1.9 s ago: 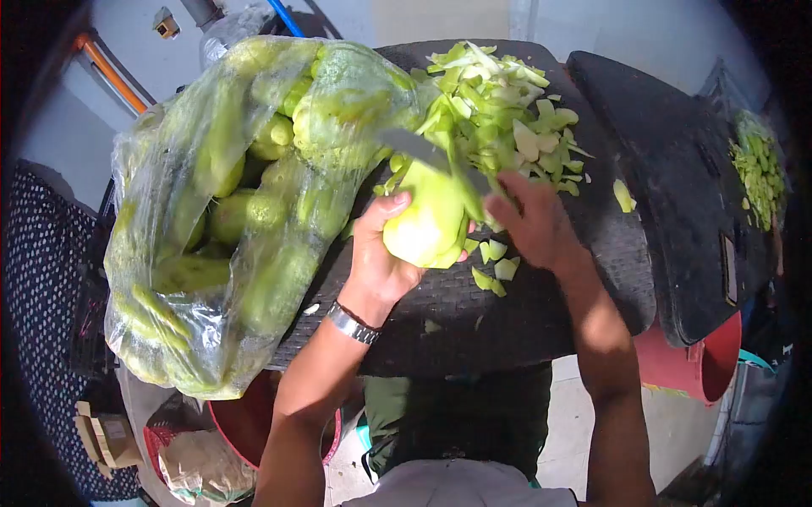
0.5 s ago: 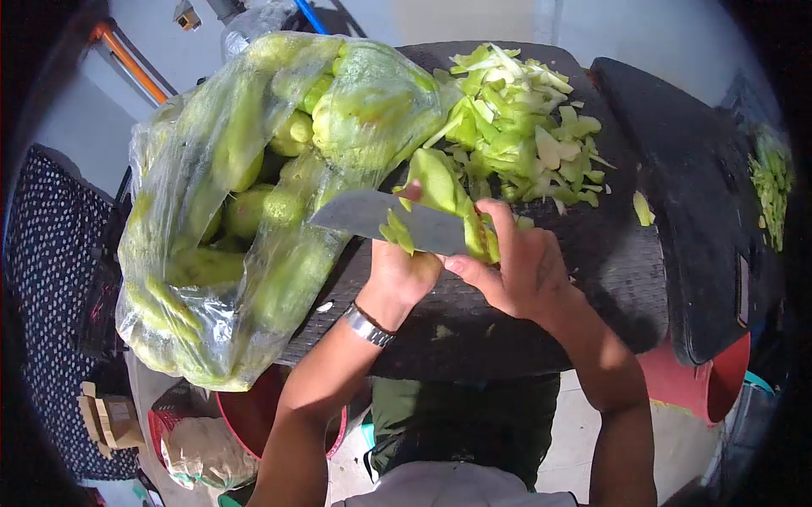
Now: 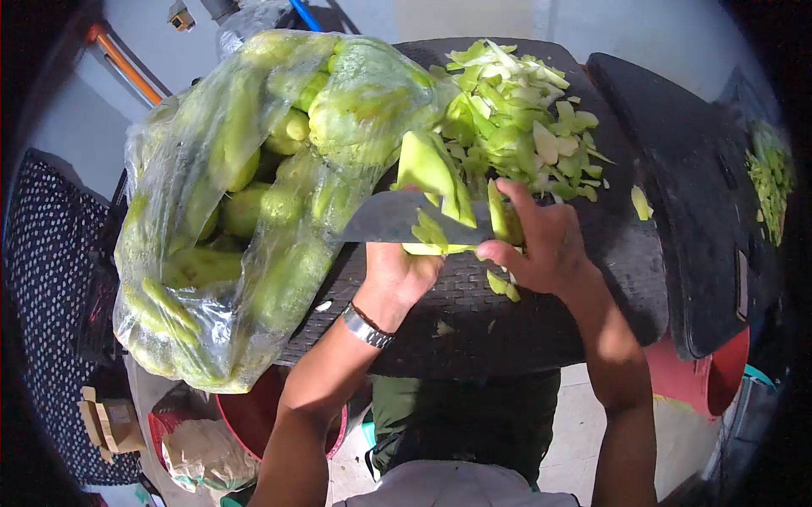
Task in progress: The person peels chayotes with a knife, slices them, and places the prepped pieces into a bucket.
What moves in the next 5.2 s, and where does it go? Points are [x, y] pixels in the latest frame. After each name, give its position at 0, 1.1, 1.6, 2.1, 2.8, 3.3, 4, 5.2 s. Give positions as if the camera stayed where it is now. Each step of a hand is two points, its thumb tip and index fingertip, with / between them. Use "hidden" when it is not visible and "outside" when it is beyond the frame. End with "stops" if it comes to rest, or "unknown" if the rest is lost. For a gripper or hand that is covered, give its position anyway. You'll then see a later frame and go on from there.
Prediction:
peeled chayote: [429, 190] [442, 208] [434, 201] [425, 188] [426, 196] [432, 197] [440, 198] [423, 206]
large knife with red handle: [438, 222] [504, 138] [435, 175] [429, 219] [417, 242] [445, 218] [436, 219] [403, 256]
left hand: [396, 188]/[421, 184] [395, 178]/[457, 169] [394, 171]/[436, 166] [392, 176]/[423, 173] [402, 170]/[439, 169] [391, 175]/[441, 172] [402, 177]/[447, 183] [398, 175]/[435, 177]
right hand: [471, 255]/[499, 183] [530, 178]/[555, 163] [460, 245]/[478, 207] [459, 263]/[484, 214] [450, 273]/[487, 228] [478, 245]/[502, 212] [469, 244]/[496, 210] [440, 288]/[469, 223]

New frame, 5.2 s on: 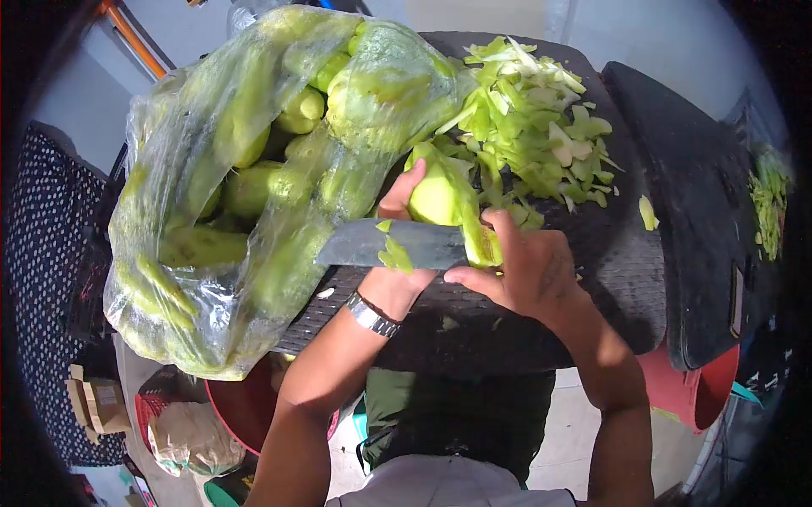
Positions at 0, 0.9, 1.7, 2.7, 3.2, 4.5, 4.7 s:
peeled chayote: [441, 196] [448, 187] [451, 185] [455, 203] [443, 202] [462, 302] [461, 313]
large knife with red handle: [416, 246] [431, 238] [431, 245] [501, 147] [543, 169] [496, 326] [493, 332]
left hand: [418, 162]/[455, 167] [427, 160]/[464, 163] [432, 160]/[469, 159] [421, 157]/[470, 162] [407, 162]/[456, 162] [435, 243]/[466, 250] [440, 249]/[466, 262]
right hand: [452, 282]/[486, 218] [468, 273]/[503, 222] [469, 271]/[499, 227] [542, 194]/[541, 177] [550, 186]/[523, 201] [507, 398]/[510, 320] [505, 398]/[507, 321]

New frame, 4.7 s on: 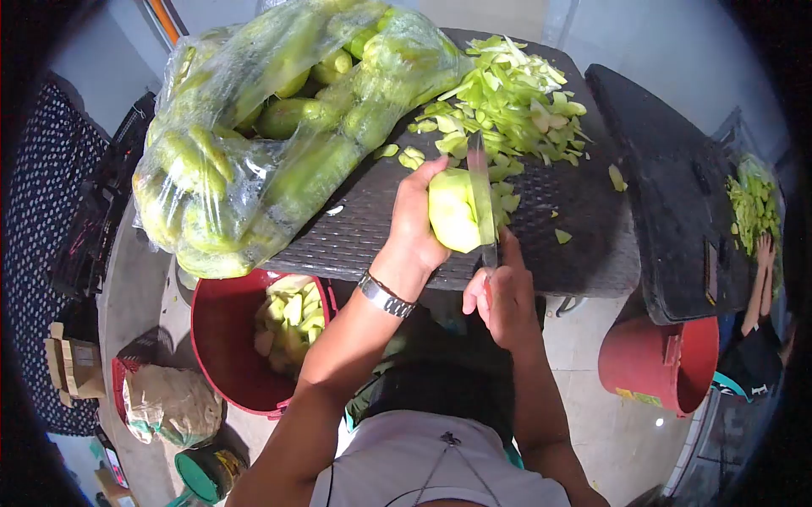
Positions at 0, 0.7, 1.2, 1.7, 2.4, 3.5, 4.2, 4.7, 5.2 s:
peeled chayote: [457, 210] [461, 219] [459, 215] [464, 217] [470, 227] [471, 215] [480, 218] stops
large knife with red handle: [485, 215] [479, 225] [476, 205] [487, 203] [510, 190] [497, 179] [490, 237] [492, 233] [494, 229]
left hand: [442, 156]/[462, 166] [443, 168]/[449, 168] [434, 166]/[451, 165] [434, 168]/[451, 169] [463, 226]/[449, 213] [467, 212]/[448, 186] [489, 187]/[480, 148] [508, 221]/[511, 178] [496, 203]/[515, 185]
right hand: [499, 265]/[495, 219] [494, 264]/[485, 229] [477, 265]/[493, 259] [487, 261]/[499, 250] [518, 263]/[524, 233] [506, 242]/[521, 228] [499, 271]/[509, 267] [502, 279]/[500, 233] [534, 262]/[521, 227]

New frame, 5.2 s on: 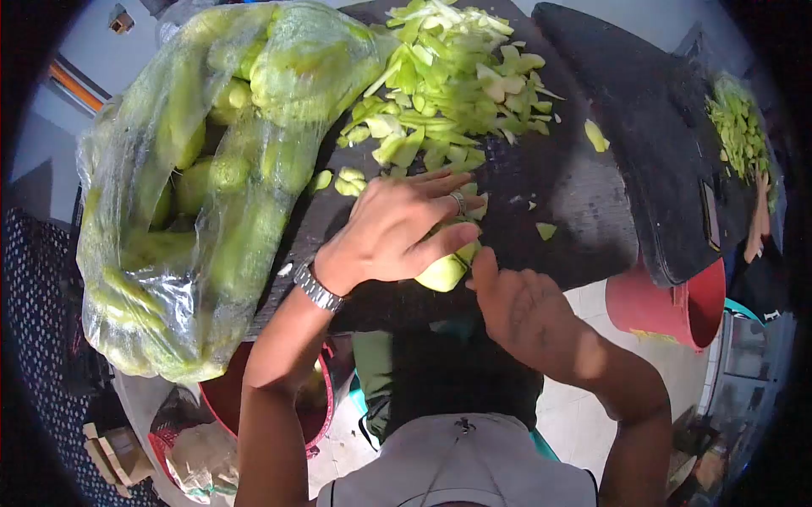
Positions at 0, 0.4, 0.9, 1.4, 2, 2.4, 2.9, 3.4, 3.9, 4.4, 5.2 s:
peeled chayote: [444, 256] [427, 267] [412, 264] [426, 260] [431, 272] [431, 273] [450, 274] [405, 301] [409, 328] stops
large knife with red handle: [462, 260] [448, 270] [453, 277] [463, 262] [457, 259] [457, 250] [443, 234] [451, 204] [550, 184] [533, 189] [521, 190]
left hand: [457, 233]/[476, 198] [451, 263]/[433, 229] [443, 270]/[429, 227] [446, 241]/[430, 210] [452, 245]/[430, 209] [447, 237]/[419, 221] [443, 236]/[423, 179] [418, 254]/[342, 217] [350, 147]/[346, 179] [388, 56]/[389, 26] [298, 58]/[389, 91]
right hand: [516, 284]/[493, 256] [466, 302]/[475, 265] [474, 304]/[487, 263] [488, 300]/[517, 275] [483, 283]/[509, 273] [471, 267]/[493, 251] [473, 260]/[490, 236] [474, 257]/[471, 274] [543, 244]/[529, 251] [531, 248]/[515, 254] [519, 253]/[510, 262]

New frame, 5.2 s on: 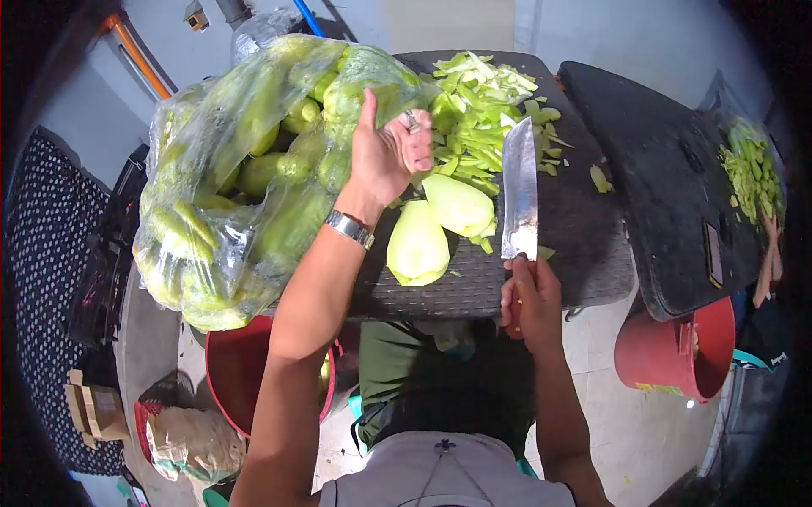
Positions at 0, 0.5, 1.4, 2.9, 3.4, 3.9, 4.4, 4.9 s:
large knife with red handle: [520, 209] [474, 217] [436, 244] [459, 232] [450, 248] stops
left hand: [365, 89]/[425, 122] [332, 111]/[438, 101] [334, 129]/[442, 113] [344, 141]/[446, 134] [345, 140]/[443, 132] [342, 144]/[444, 134] [342, 147]/[443, 137] [339, 145]/[438, 132]
right hand: [516, 260]/[509, 269] [487, 280]/[488, 287] [477, 306]/[484, 296] [485, 298]/[494, 300] [480, 309]/[488, 309] stops

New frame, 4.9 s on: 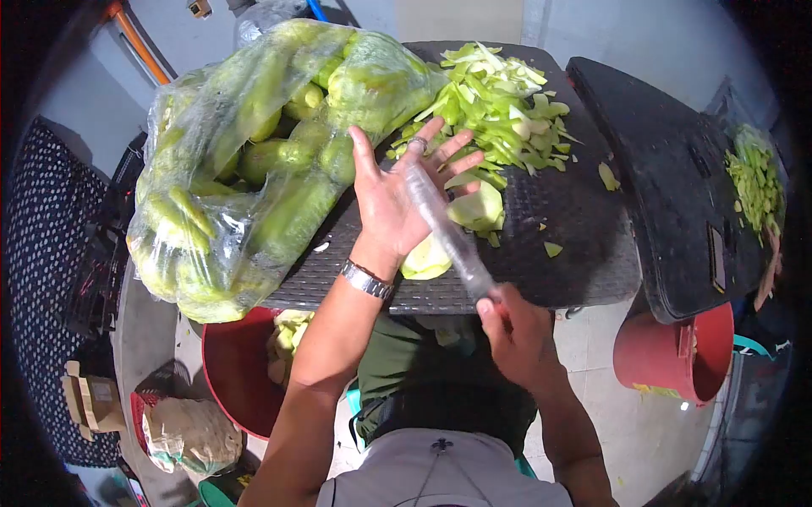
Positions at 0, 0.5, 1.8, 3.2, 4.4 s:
peeled chayote: [426, 255] [426, 255] [399, 222] [416, 212] [443, 276]
large knife with red handle: [453, 241] [453, 241] [547, 192] [392, 247] [431, 273]
left hand: [345, 130]/[448, 121] [344, 134]/[448, 126] [373, 210]/[410, 182] [406, 210]/[413, 186] [452, 299]/[452, 255]
right hand: [489, 303]/[495, 302] [489, 300]/[497, 296] [485, 262]/[500, 221] [421, 289]/[477, 204] [464, 303]/[487, 227]

